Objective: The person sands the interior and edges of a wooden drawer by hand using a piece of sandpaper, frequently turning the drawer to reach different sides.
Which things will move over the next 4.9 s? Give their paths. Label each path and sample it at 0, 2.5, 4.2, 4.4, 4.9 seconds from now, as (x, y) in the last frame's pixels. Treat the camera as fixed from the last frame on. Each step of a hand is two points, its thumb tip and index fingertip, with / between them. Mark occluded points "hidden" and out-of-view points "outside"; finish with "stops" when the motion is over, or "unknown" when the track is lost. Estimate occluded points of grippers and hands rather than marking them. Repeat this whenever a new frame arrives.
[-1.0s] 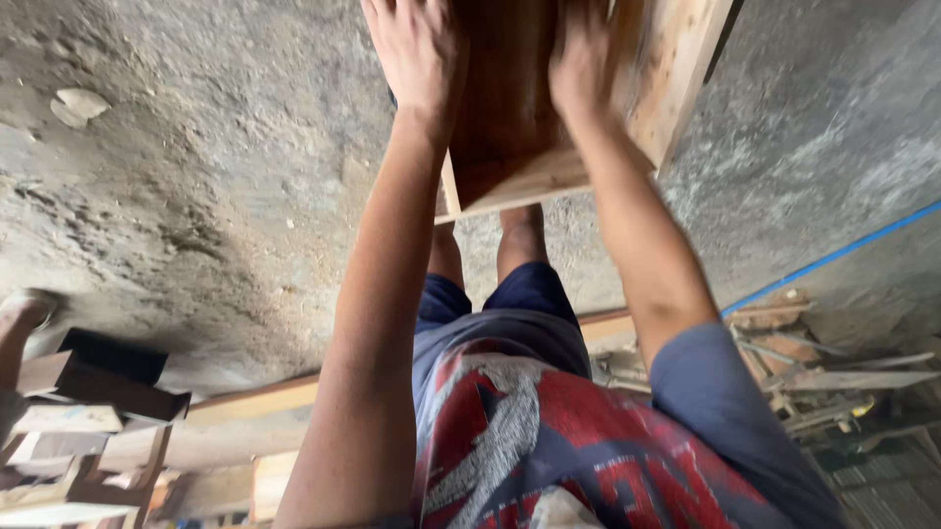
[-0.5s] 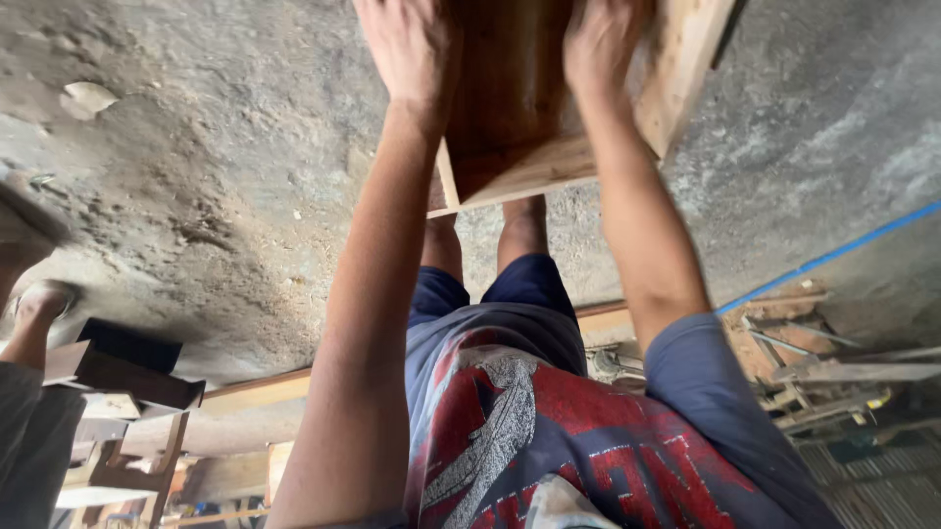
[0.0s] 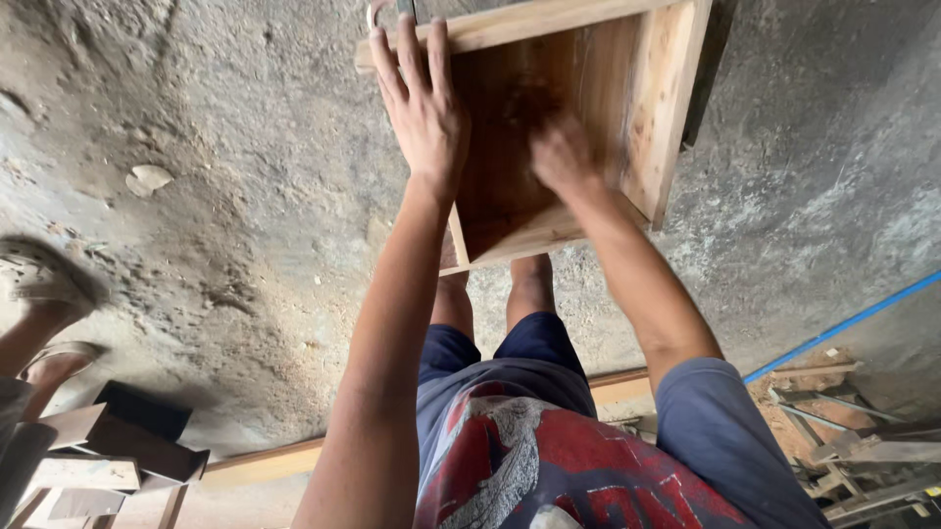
wooden drawer: (541, 129) (455, 141) (512, 114) (510, 132) (516, 127)
piece of reddish sandpaper: (532, 106) hidden (553, 148) (784, 241) (686, 258)
left hand: (426, 83)/(432, 15) (370, 148)/(346, 125) (402, 120)/(402, 125) (413, 149)/(393, 124) (531, 192)/(532, 179)
right hand: (598, 40)/(586, 35) (425, 73)/(415, 71) (553, 177)/(540, 177) (756, 247)/(761, 225) (685, 273)/(684, 251)

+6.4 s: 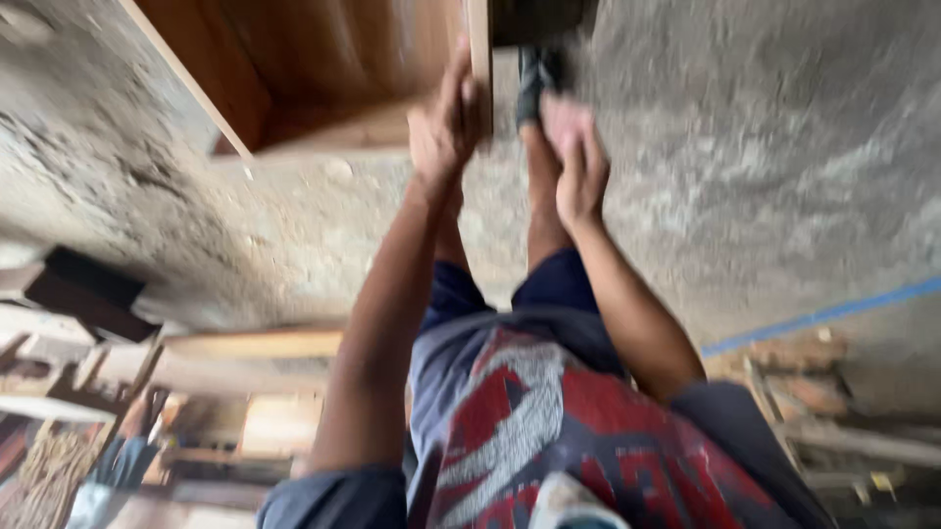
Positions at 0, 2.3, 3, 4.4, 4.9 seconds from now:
wooden drawer: (341, 51) (353, 56) (350, 31) (330, 40) (346, 63)
piece of reddish sandpaper: (562, 118) (531, 69) (521, 100) (519, 145) (548, 92)
left hand: (472, 81)/(462, 40) outside outside outside unknown
right hand: (574, 133)/(560, 112) (530, 49)/(533, 36) (520, 79)/(514, 75) (504, 145)/(500, 141) (538, 87)/(549, 73)

